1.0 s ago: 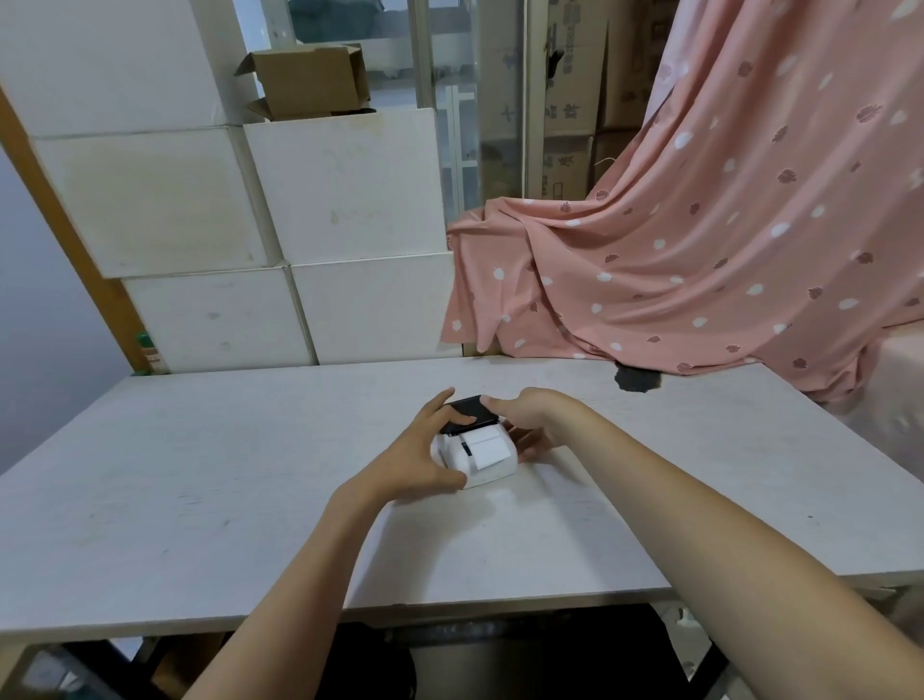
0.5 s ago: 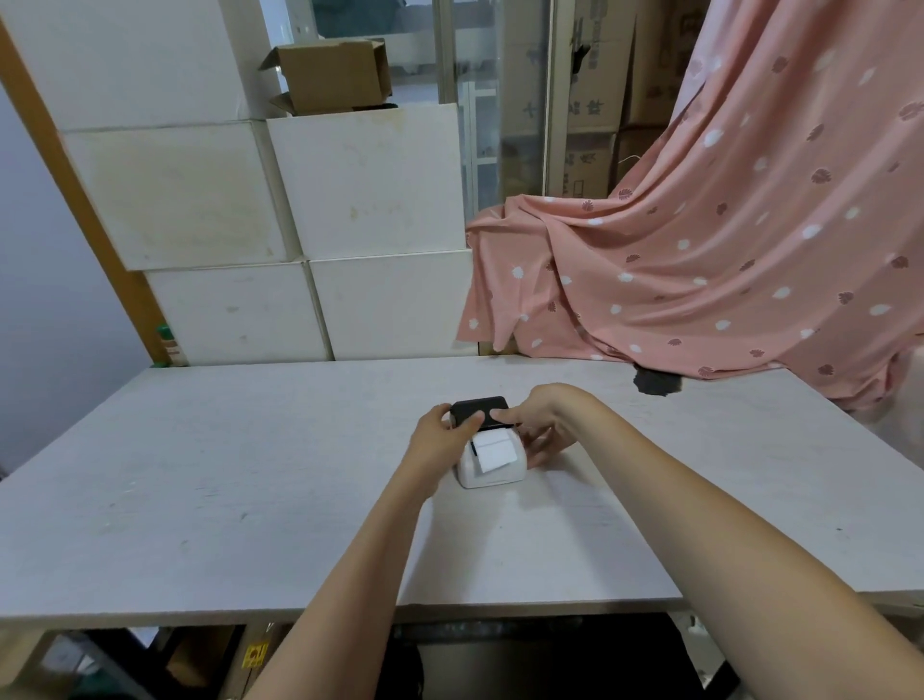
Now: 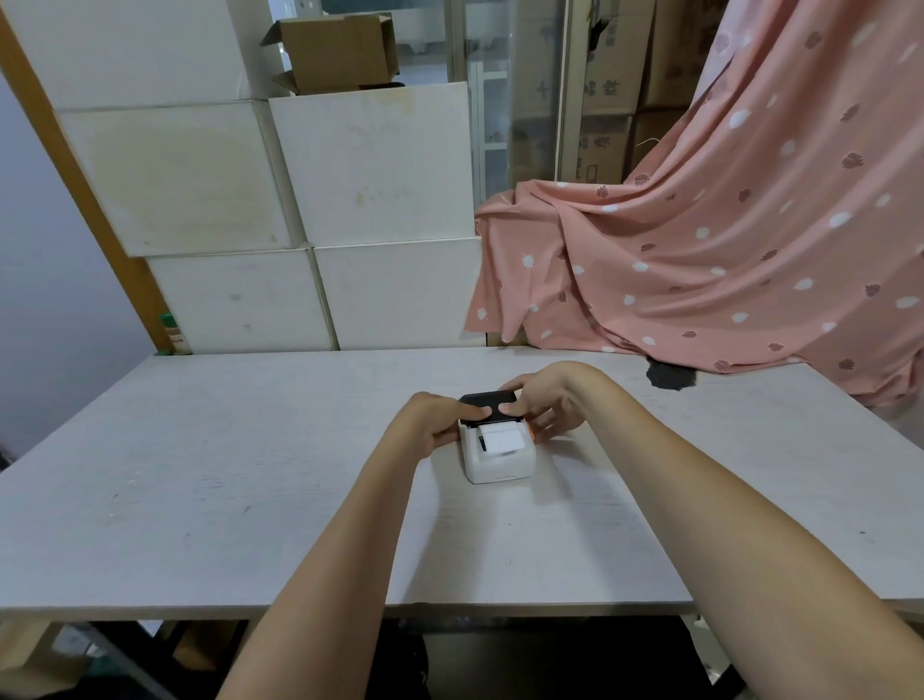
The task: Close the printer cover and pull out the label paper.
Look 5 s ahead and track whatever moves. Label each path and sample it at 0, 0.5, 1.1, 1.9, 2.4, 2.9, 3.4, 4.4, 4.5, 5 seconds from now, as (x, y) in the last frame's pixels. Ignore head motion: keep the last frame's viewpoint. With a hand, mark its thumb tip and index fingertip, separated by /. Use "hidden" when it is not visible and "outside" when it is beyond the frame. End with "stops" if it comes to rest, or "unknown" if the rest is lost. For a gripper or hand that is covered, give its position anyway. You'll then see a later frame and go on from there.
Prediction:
left hand: (488, 414)/(472, 413) (489, 417)/(475, 413) (481, 464)/(480, 426) (483, 456)/(498, 439) (477, 452)/(501, 436) stops
right hand: (505, 414)/(496, 405) (508, 416)/(496, 409) (527, 453)/(503, 443) (508, 430)/(515, 423) (519, 441)/(510, 440) (523, 446)/(513, 455) stops

